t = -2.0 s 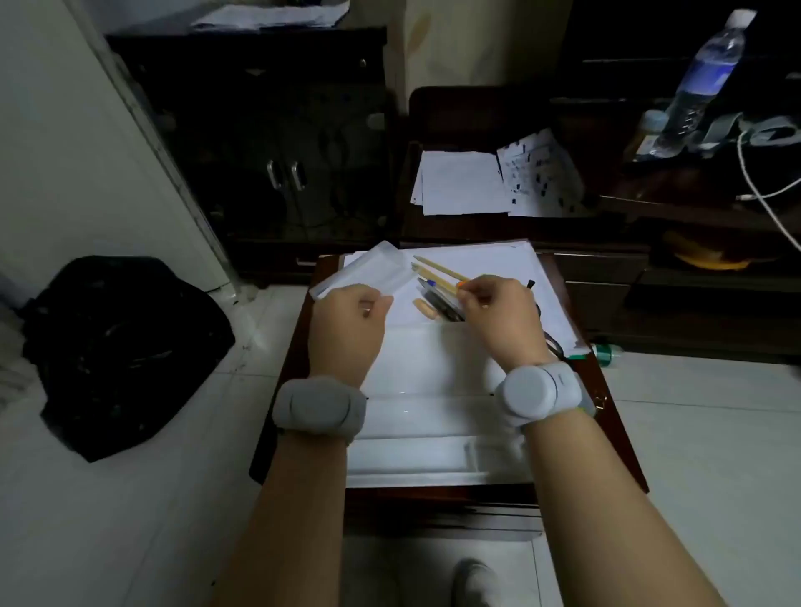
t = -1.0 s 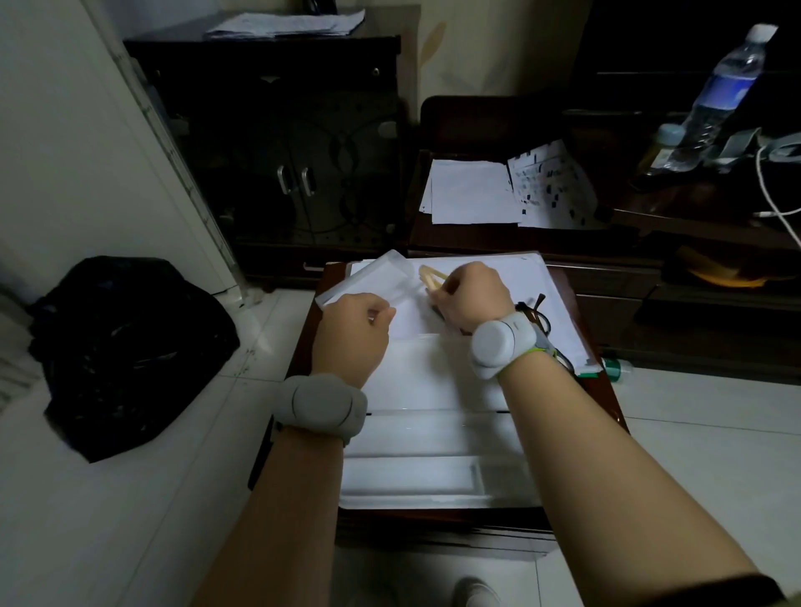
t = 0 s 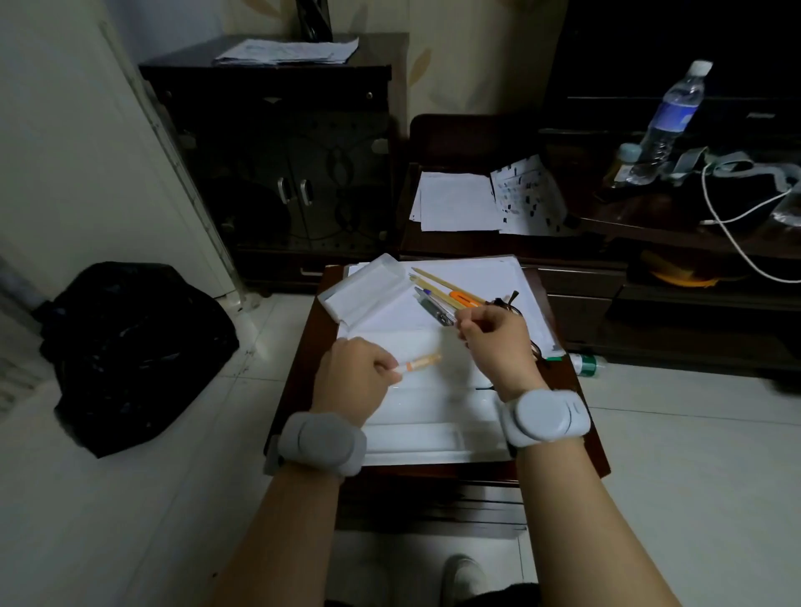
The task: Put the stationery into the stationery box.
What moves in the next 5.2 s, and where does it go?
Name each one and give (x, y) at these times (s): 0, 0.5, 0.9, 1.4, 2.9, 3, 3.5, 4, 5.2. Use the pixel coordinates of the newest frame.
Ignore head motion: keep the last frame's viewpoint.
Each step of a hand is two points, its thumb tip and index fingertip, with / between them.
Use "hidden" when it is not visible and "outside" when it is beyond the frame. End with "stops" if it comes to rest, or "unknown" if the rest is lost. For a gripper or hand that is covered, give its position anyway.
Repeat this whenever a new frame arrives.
white stationery box: (423, 394) (423, 394) (423, 394) (421, 395) (364, 378) stops
pen with pale orange cap: (400, 368) (408, 397) (406, 398) (407, 400) (360, 386) (359, 386) (359, 386) (358, 388) (378, 387)
black patterned pen: (434, 310) (434, 310) (434, 310) (434, 310) (434, 310) (436, 312) (441, 321) (442, 322) (387, 348)
left hand: (399, 370)/(400, 364) (413, 398)/(414, 390) (407, 397)/(410, 389) (410, 397)/(409, 385) (367, 374)/(352, 375) (366, 374)/(351, 373) (366, 373)/(352, 373) (365, 377)/(353, 372) (402, 364)/(413, 335)
right hand: (465, 322)/(452, 319) (461, 329)/(459, 325) (467, 328)/(460, 324) (471, 341)/(490, 321) (441, 311)/(438, 325) (459, 320)/(457, 320) (450, 339)/(463, 333) (451, 331)/(463, 333) (426, 320)/(419, 340)

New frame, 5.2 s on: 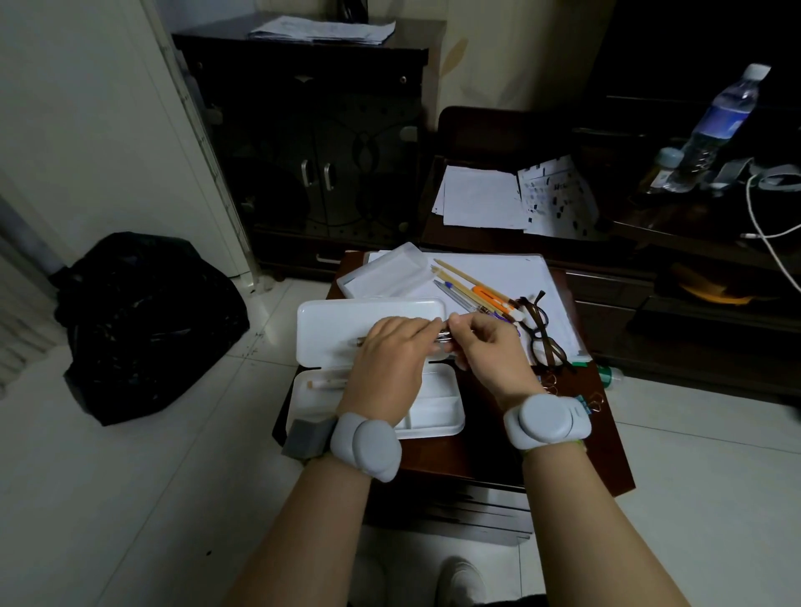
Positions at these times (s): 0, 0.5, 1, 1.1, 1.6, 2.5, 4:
black patterned pen: (407, 338) (400, 349) (392, 386) (390, 386) (388, 385) (388, 382) (395, 384)
silver-grey pen: (458, 298) (458, 298) (458, 298) (458, 298) (458, 298) (471, 309) (488, 295)
left hand: (422, 356)/(435, 326) (402, 341)/(408, 343) (392, 378)/(403, 366) (388, 379)/(400, 368) (379, 373)/(394, 367) (380, 379)/(387, 371) (386, 366)/(383, 364)
right hand: (450, 312)/(442, 332) (477, 305)/(454, 324) (494, 307)/(470, 322) (497, 307)/(472, 324) (502, 307)/(477, 324) (497, 332)/(495, 318) (527, 285)/(521, 299)

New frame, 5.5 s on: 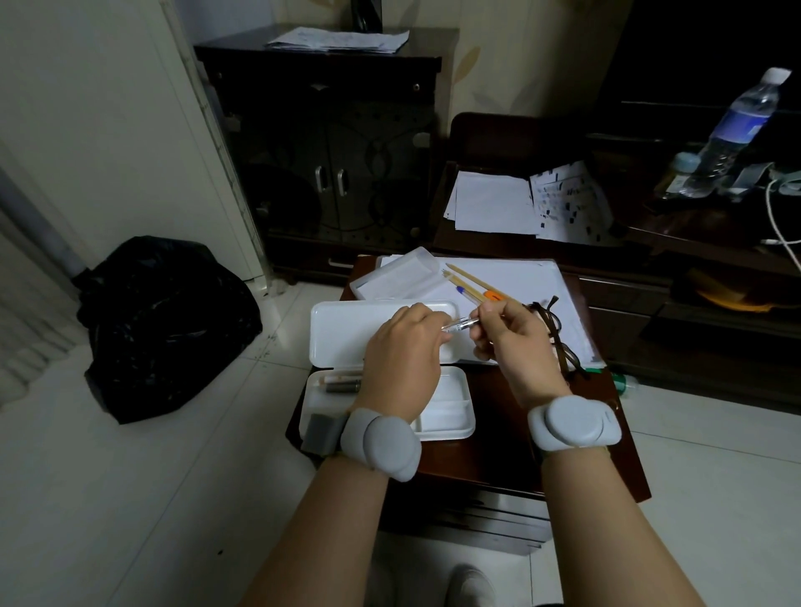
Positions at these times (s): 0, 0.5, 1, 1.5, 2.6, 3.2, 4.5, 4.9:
silver-grey pen: (451, 327) (408, 365) (401, 393) (399, 394) (408, 396) stops
blue and clear pen: (469, 295) (469, 295) (469, 295) (469, 295) (469, 295) (469, 295) (491, 297) (493, 272)
left hand: (444, 322)/(449, 315) (401, 367)/(412, 363) (393, 388)/(402, 386) (383, 381)/(396, 384) (410, 344)/(396, 356) (413, 326)/(402, 338) (404, 329)/(396, 314) (397, 315)/(396, 305)
right hand: (483, 304)/(472, 316) (496, 294)/(486, 305) (495, 295)/(485, 307) (495, 291)/(484, 306) (489, 303)/(484, 317) (498, 340)/(494, 320) (507, 319)/(506, 322) (516, 284)/(517, 288)

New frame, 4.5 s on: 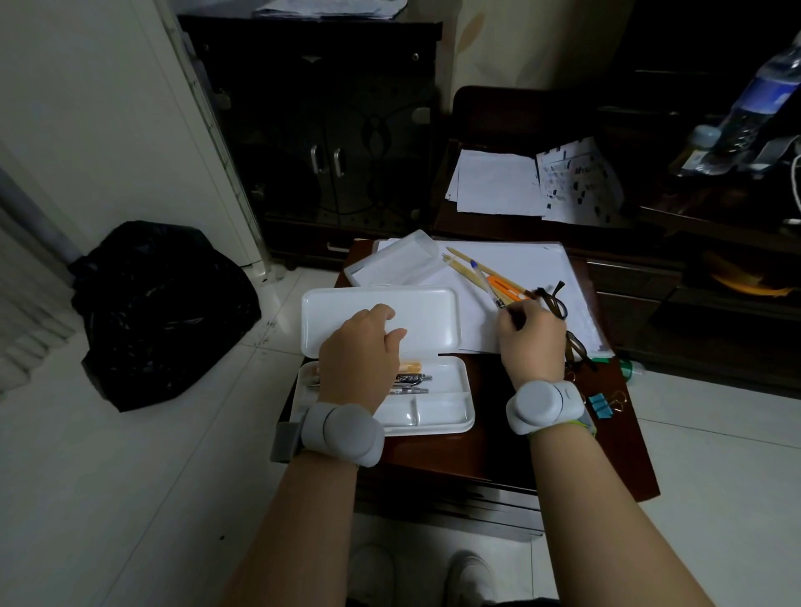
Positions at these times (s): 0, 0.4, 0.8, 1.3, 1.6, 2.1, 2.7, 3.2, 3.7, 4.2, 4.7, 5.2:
blue and clear pen: (489, 285) (490, 258) (441, 315) (419, 338) (398, 353) (388, 383) (387, 392) (403, 393) (397, 396) stops
left hand: (399, 318)/(392, 302) (391, 303)/(391, 292) (438, 322)/(439, 297) (430, 334)/(435, 327) (406, 353)/(405, 345) (393, 388)/(395, 379) (389, 388)/(393, 386) (409, 385)/(403, 379) (397, 383)/(402, 381) (433, 369)/(440, 369) (436, 376)/(435, 386) (424, 350)/(429, 360)
right hand: (510, 306)/(509, 309) (520, 269)/(521, 273) (469, 302)/(467, 311) (449, 312)/(445, 328) (475, 295)/(464, 320) (476, 294)/(464, 318) (476, 297)/(465, 321) (467, 304)/(460, 329) (467, 306)/(459, 330) (465, 305)/(458, 331) (493, 314)/(492, 304) (497, 331)/(497, 309)

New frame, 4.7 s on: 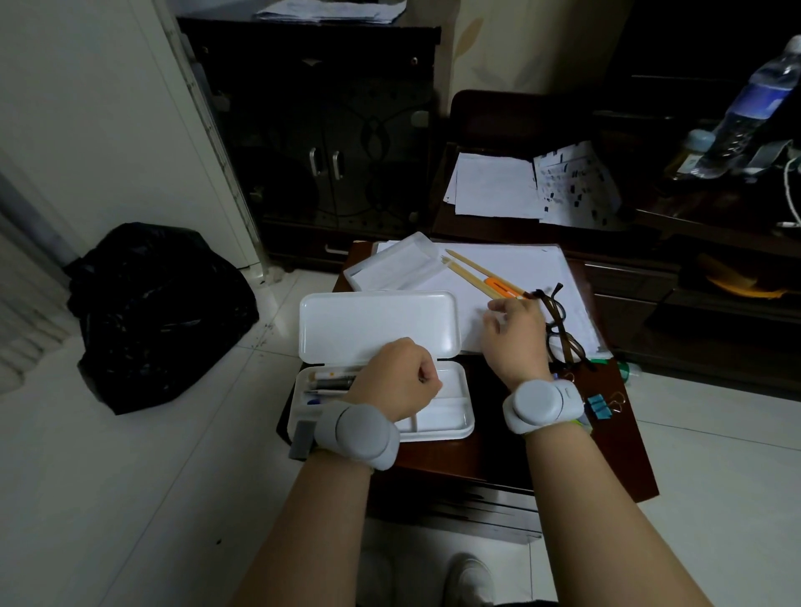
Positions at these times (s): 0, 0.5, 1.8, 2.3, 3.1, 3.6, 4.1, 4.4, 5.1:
wooden pencil: (477, 280) (479, 281) (516, 271) (448, 312) (404, 365) (397, 370) (392, 372) (394, 363) (394, 363)
left hand: (436, 377)/(435, 387) (424, 351)/(429, 361) (411, 312)/(417, 304) (439, 309)/(444, 294) (399, 352)/(411, 363) (394, 354)/(405, 356) (381, 357)/(396, 357) (376, 357)/(396, 359) (380, 342)/(395, 344)
right hand: (492, 315)/(491, 305) (496, 333)/(496, 310) (598, 270)/(576, 273) (489, 291)/(477, 300) (479, 295)/(463, 315) (486, 293)/(464, 311) (480, 300)/(462, 317) (488, 308)/(481, 309) (499, 302)/(500, 294)

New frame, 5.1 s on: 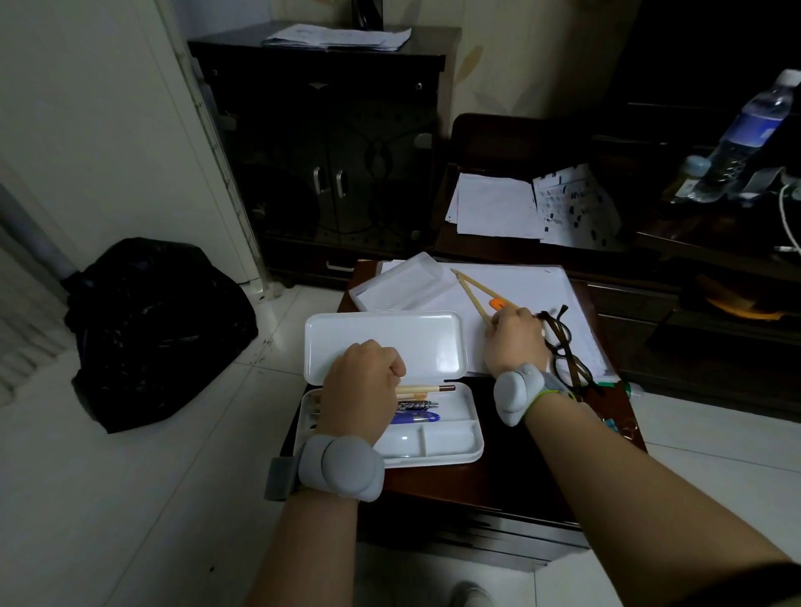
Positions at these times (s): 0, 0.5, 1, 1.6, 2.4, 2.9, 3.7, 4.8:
wooden pencil: (477, 303) (487, 290) (478, 303) (433, 355) (402, 391) (400, 398) stops
left hand: (387, 364)/(402, 366) (389, 357)/(405, 356) (417, 339)/(416, 299) (426, 354)/(432, 339) (391, 384)/(397, 387) (384, 392)/(387, 392) (365, 384)/(378, 388) (370, 348)/(380, 346)
right hand: (504, 323)/(504, 316) (515, 318)/(516, 318) (519, 326)/(510, 321) (465, 361)/(464, 365) (467, 331)/(469, 348) (483, 324)/(481, 339) (477, 332)/(476, 347) (502, 308)/(500, 303)

